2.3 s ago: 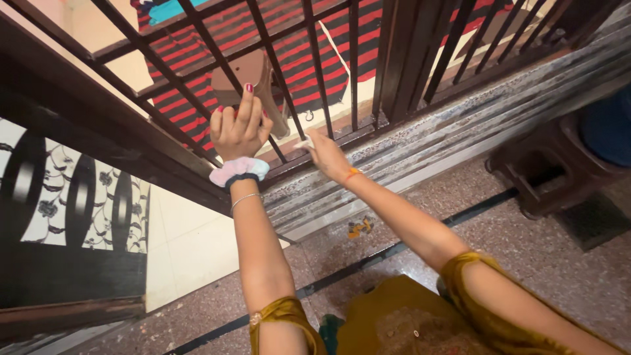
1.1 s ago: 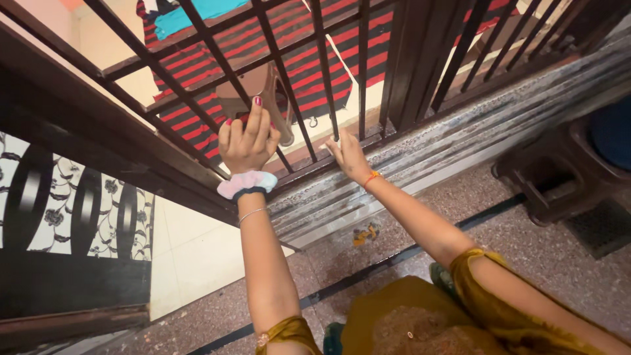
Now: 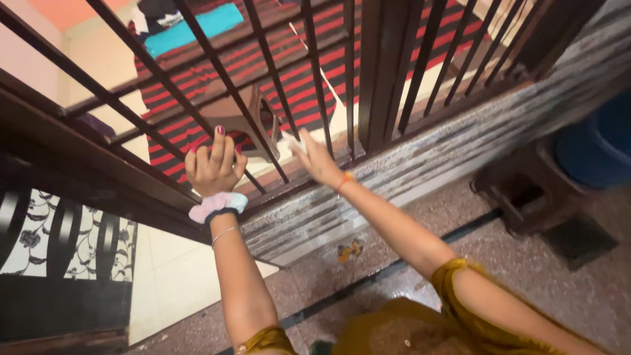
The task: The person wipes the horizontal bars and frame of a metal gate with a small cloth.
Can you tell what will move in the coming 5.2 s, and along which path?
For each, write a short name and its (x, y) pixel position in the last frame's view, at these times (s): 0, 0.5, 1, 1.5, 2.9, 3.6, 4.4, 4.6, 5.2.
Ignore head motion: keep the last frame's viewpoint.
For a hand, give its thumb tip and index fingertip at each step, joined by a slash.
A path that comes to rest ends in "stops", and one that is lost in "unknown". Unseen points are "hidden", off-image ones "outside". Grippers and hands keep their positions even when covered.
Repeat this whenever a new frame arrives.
small white cloth: (291, 143) (310, 171) (308, 95) (324, 124) (329, 161) (315, 94) (340, 169) (335, 172) (314, 173)
right hand: (290, 146)/(297, 140) (310, 175)/(309, 165) (306, 93)/(312, 82) (312, 121)/(310, 114) (321, 158)/(325, 153) (308, 92)/(303, 84) (339, 170)/(339, 153) (336, 181)/(339, 168) (316, 168)/(309, 164)

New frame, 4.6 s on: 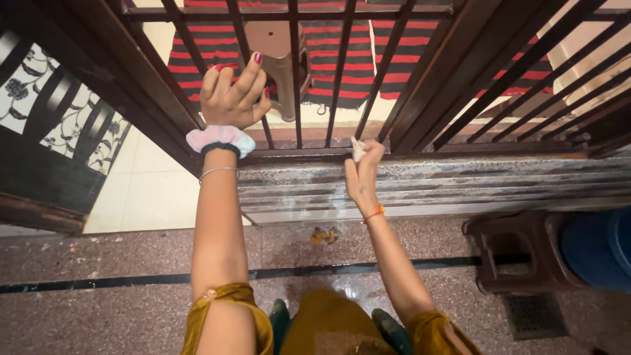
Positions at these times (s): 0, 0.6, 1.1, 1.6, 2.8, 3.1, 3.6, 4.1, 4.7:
small white cloth: (357, 149) (334, 141) (333, 140) hidden (309, 140) (308, 137) (320, 140) (318, 144) (288, 145)
right hand: (354, 159)/(362, 146) (338, 137)/(333, 130) (342, 142)/(332, 134) (342, 145)/(332, 131) (314, 152)/(312, 139) (303, 145)/(310, 136) (313, 155)/(307, 133) (319, 163)/(311, 148) (297, 172)/(283, 146)

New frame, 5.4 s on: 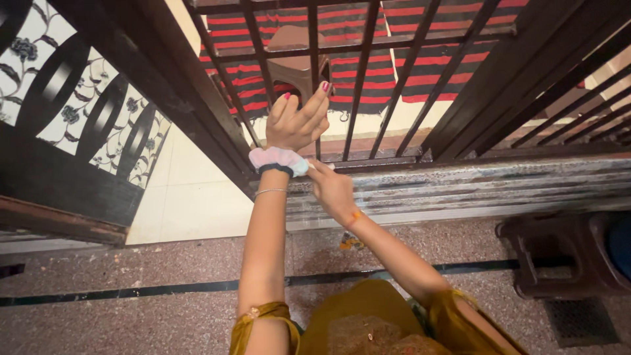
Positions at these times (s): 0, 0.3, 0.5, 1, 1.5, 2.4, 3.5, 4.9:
small white cloth: (320, 166) (312, 163) (307, 161) (350, 160) (392, 160) (398, 154) hidden hidden
left hand: (320, 108)/(323, 95) (321, 110)/(322, 96) (323, 110)/(324, 95) (323, 109)/(325, 94) (324, 105)/(321, 90) (316, 103)/(313, 87) (303, 105)/(299, 88) (306, 105)/(306, 89)
right hand: (317, 182)/(305, 169) (296, 164)/(300, 150) (310, 176)/(301, 163) (281, 173)/(280, 158) (394, 165)/(396, 153) (400, 172)/(403, 148) (394, 171)/(398, 148) (274, 198)/(278, 190)

